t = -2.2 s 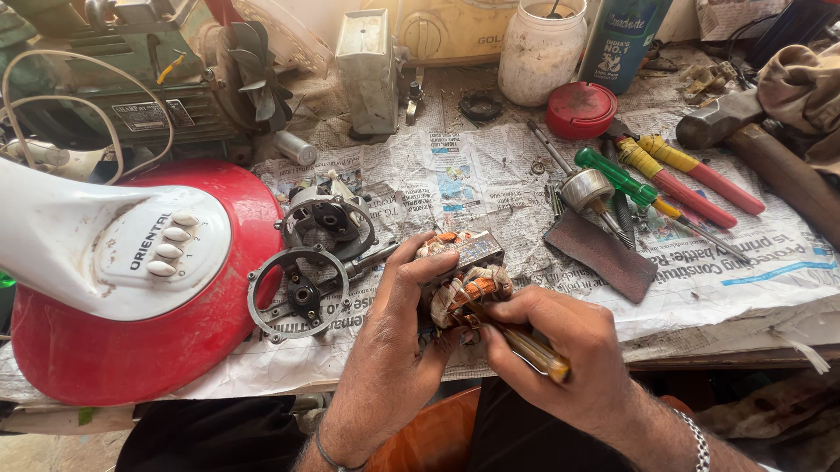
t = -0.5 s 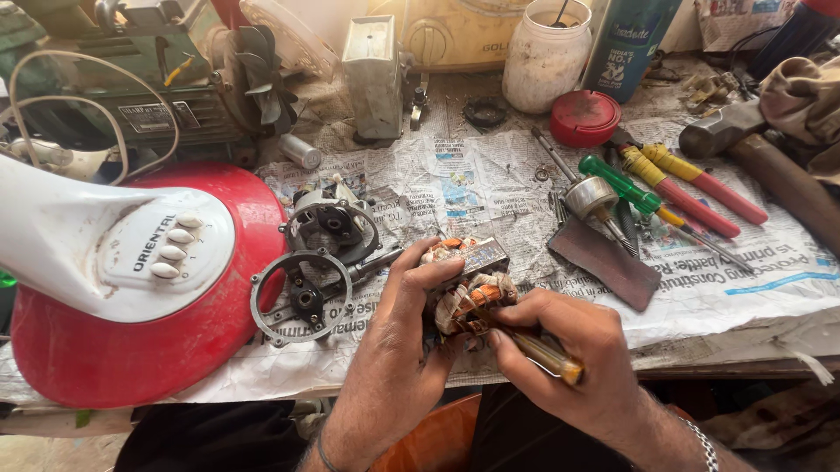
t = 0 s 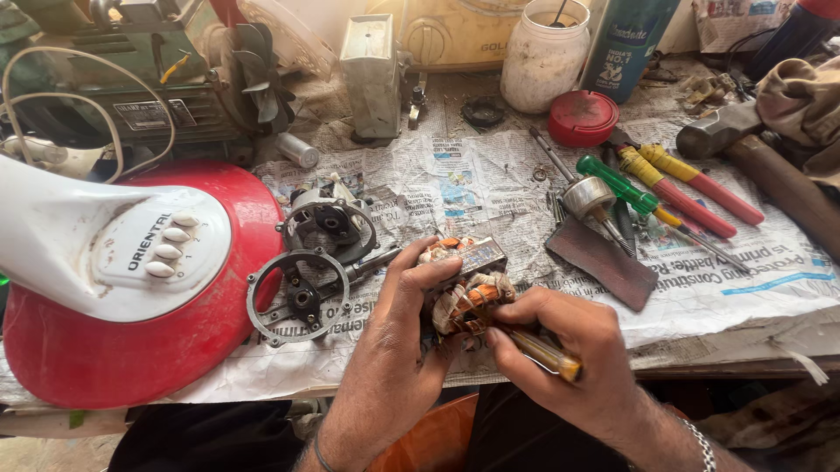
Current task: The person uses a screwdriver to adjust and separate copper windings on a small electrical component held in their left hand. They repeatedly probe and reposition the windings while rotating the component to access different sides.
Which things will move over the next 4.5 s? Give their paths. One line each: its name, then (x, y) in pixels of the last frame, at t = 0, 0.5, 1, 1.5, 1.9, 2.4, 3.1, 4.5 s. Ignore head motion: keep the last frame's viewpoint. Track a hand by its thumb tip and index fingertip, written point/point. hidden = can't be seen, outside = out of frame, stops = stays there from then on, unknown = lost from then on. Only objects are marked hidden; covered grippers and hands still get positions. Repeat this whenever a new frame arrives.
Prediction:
yellow-handled tester screwdriver: (532, 346) (529, 341) (535, 340) (531, 340) (538, 347) (547, 351) (528, 360) (541, 364)
right hand: (499, 340)/(503, 320) (498, 337)/(502, 324) (504, 336)/(504, 323) (499, 335)/(502, 323) (501, 335)/(501, 324) (509, 339)/(510, 322) (498, 352)/(500, 325) (509, 345)/(519, 330)

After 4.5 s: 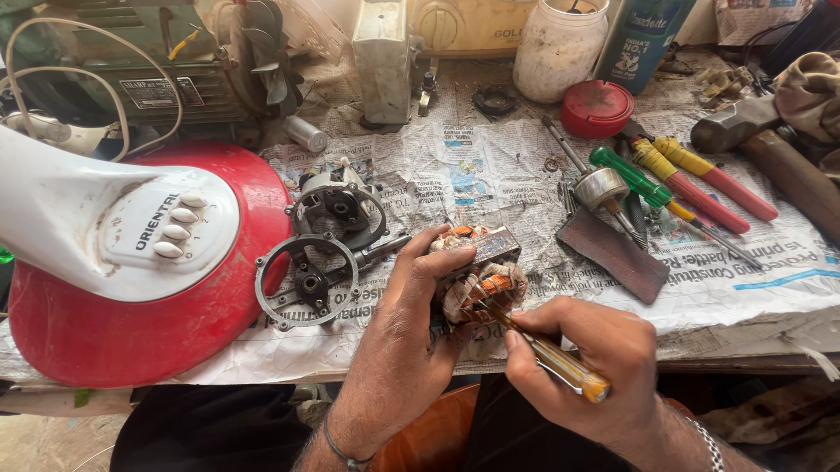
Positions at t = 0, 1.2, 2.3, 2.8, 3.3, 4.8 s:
yellow-handled tester screwdriver: (547, 355) (532, 344) (533, 368) (518, 364) (519, 358) (546, 353)
right hand: (515, 336)/(526, 321) (499, 335)/(512, 313) (499, 361)/(505, 328) (492, 358)/(493, 321) (494, 353)/(495, 317) (507, 339)/(517, 316)

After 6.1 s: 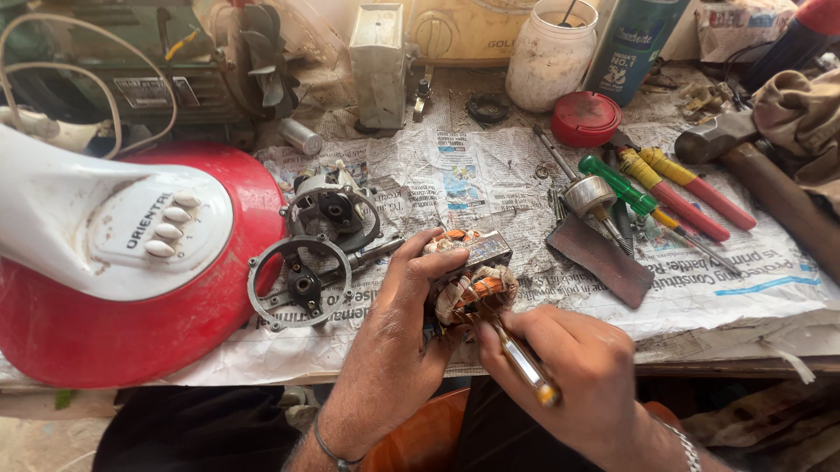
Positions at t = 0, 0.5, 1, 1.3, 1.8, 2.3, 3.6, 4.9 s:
yellow-handled tester screwdriver: (520, 359) (518, 352) (539, 361) (543, 369) (531, 360) (545, 358) (535, 342) (537, 354)
right hand: (484, 335)/(508, 325) (485, 333)/(507, 319) (501, 334)/(515, 316) (503, 343)/(515, 325) (490, 342)/(498, 318) (499, 340)/(503, 315) (496, 331)/(499, 311) (490, 332)/(497, 319)

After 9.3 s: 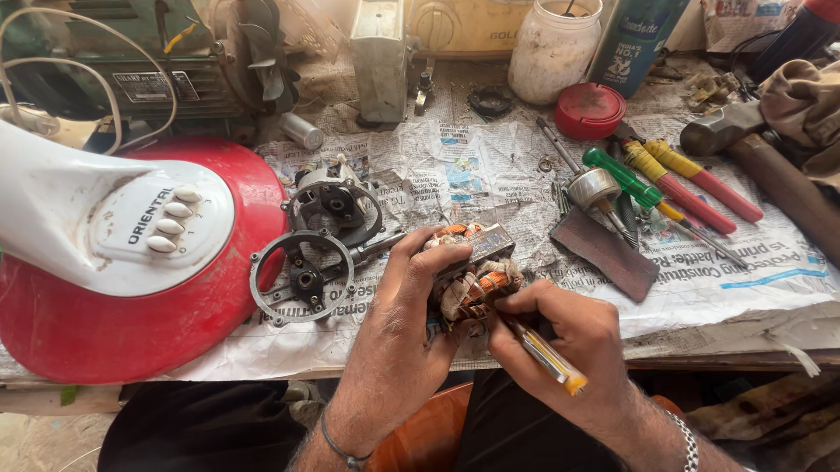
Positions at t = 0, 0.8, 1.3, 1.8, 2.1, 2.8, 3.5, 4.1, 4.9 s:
yellow-handled tester screwdriver: (542, 353) (536, 348) (536, 345) (536, 348) (525, 351) (566, 362) (558, 339) (570, 342) (561, 333)
left hand: (467, 330)/(465, 246) (477, 328)/(475, 249) (480, 328)/(478, 248) (478, 328)/(475, 248) (464, 330)/(473, 246) (463, 327)/(455, 232) (487, 340)/(485, 222) (483, 340)/(485, 239) (499, 327)/(488, 232)
right hand: (496, 324)/(510, 308) (493, 329)/(505, 309) (495, 325)/(504, 309) (497, 324)/(509, 307) (487, 327)/(501, 310) (509, 330)/(519, 304) (502, 312)/(509, 291) (501, 318)/(510, 307) (499, 310)/(507, 302)

